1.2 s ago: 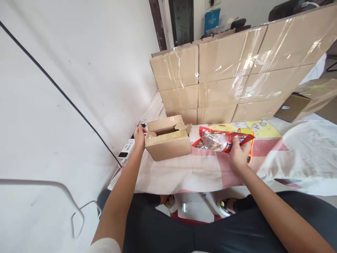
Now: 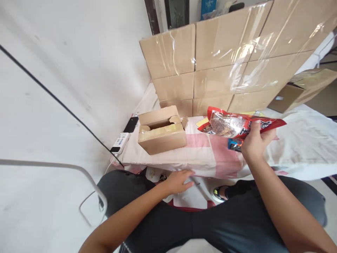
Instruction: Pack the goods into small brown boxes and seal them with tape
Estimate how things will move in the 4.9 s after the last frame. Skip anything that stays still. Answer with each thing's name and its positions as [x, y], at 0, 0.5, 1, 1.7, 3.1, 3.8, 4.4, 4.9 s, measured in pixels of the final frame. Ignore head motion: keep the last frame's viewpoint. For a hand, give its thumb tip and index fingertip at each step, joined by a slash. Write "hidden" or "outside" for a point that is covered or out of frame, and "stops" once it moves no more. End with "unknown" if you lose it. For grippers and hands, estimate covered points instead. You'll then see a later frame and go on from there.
small brown cardboard box: [162, 131] [162, 131] [163, 129] [160, 131] [164, 132] [160, 132] [168, 132] [183, 140]
red snack packet: [237, 124] [221, 98] [165, 81] [159, 123] [161, 134] [159, 133] [159, 133] hidden
left hand: [193, 184]/[195, 174] [196, 170]/[199, 173] [161, 143]/[165, 143] [154, 144]/[155, 137] [153, 139]/[151, 135] [133, 132]/[136, 124] [153, 143]/[153, 129] [163, 137]/[159, 127]
right hand: [255, 122]/[256, 120] [240, 84]/[238, 89] [189, 82]/[188, 84] [177, 117]/[180, 120] [180, 132]/[175, 134] [185, 112]/[183, 107] [183, 125]/[179, 112] [202, 135]/[198, 125]

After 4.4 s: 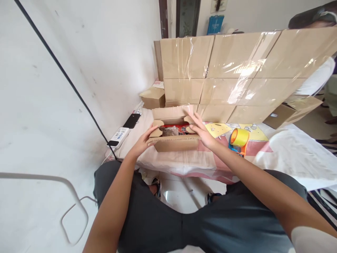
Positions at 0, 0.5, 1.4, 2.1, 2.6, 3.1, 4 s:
small brown cardboard box: [174, 131] [188, 141] [189, 141] [188, 141] [188, 141] [187, 142] [184, 139]
left hand: [158, 140]/[158, 127] [168, 136]/[166, 125] [168, 136]/[170, 133] [167, 136]/[170, 133] [167, 137]/[170, 133] [167, 136]/[170, 133] [166, 132]/[171, 131]
right hand: [190, 126]/[188, 114] [210, 137]/[205, 128] [212, 140]/[203, 134] [213, 140]/[203, 134] [229, 126]/[235, 119] unknown

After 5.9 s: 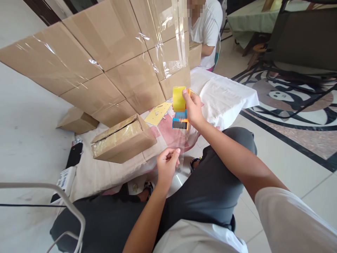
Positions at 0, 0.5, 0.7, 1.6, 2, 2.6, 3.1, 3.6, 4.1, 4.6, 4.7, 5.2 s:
orange and blue tape dispenser with yellow roll: [180, 108] [180, 107] [179, 106] [180, 109] [172, 129] [171, 111] [174, 117] stops
strip of clear tape: [179, 141] [179, 144] [179, 143] [177, 142] [176, 143] [174, 145] [173, 147] [157, 151] [154, 149] [144, 146] [140, 147] [104, 138]
left hand: [179, 149]/[178, 158] [181, 154]/[178, 162] [182, 156]/[179, 163] [180, 148]/[178, 154] [175, 153]/[174, 159] [182, 154]/[180, 157] [169, 151]/[167, 147] [158, 148]/[148, 139] [155, 148]/[147, 139] [140, 149]/[138, 142] [137, 148]/[139, 143] [110, 159]/[105, 156]
right hand: [176, 92]/[174, 98] [172, 97]/[177, 101] [175, 96]/[175, 100] [179, 95]/[175, 101] [171, 108]/[165, 119] [170, 100]/[170, 108] [168, 117]/[173, 132] [153, 147]/[157, 148] [153, 150]/[152, 142] [137, 138]/[138, 141] [131, 137]/[132, 141] [88, 113]/[100, 116]

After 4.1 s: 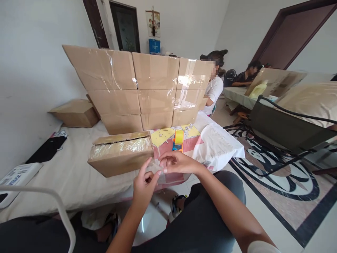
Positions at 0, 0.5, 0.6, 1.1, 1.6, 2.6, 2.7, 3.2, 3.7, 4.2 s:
orange and blue tape dispenser with yellow roll: [178, 141] [178, 141] [178, 141] [178, 141] [178, 141] [178, 141] [178, 141] [178, 141] [203, 138] [204, 134]
strip of clear tape: [157, 171] [152, 165] [148, 165] [122, 144] [121, 146] [132, 143] [133, 142] [136, 143] hidden hidden
left hand: [159, 171]/[151, 158] [147, 167]/[143, 158] [144, 165]/[143, 160] [112, 168]/[108, 163] [117, 167]/[112, 162] [143, 167]/[147, 162] [145, 168]/[149, 162] [147, 172]/[150, 168] [151, 171]/[154, 169] [151, 172]/[154, 168]
right hand: [162, 172]/[159, 163] [153, 155]/[151, 158] [149, 152]/[148, 156] [132, 120]/[137, 126] [121, 127]/[126, 129] [122, 136]/[136, 136] [123, 136]/[135, 136] [164, 130]/[169, 125] [198, 129]/[200, 125] [187, 129]/[183, 128]

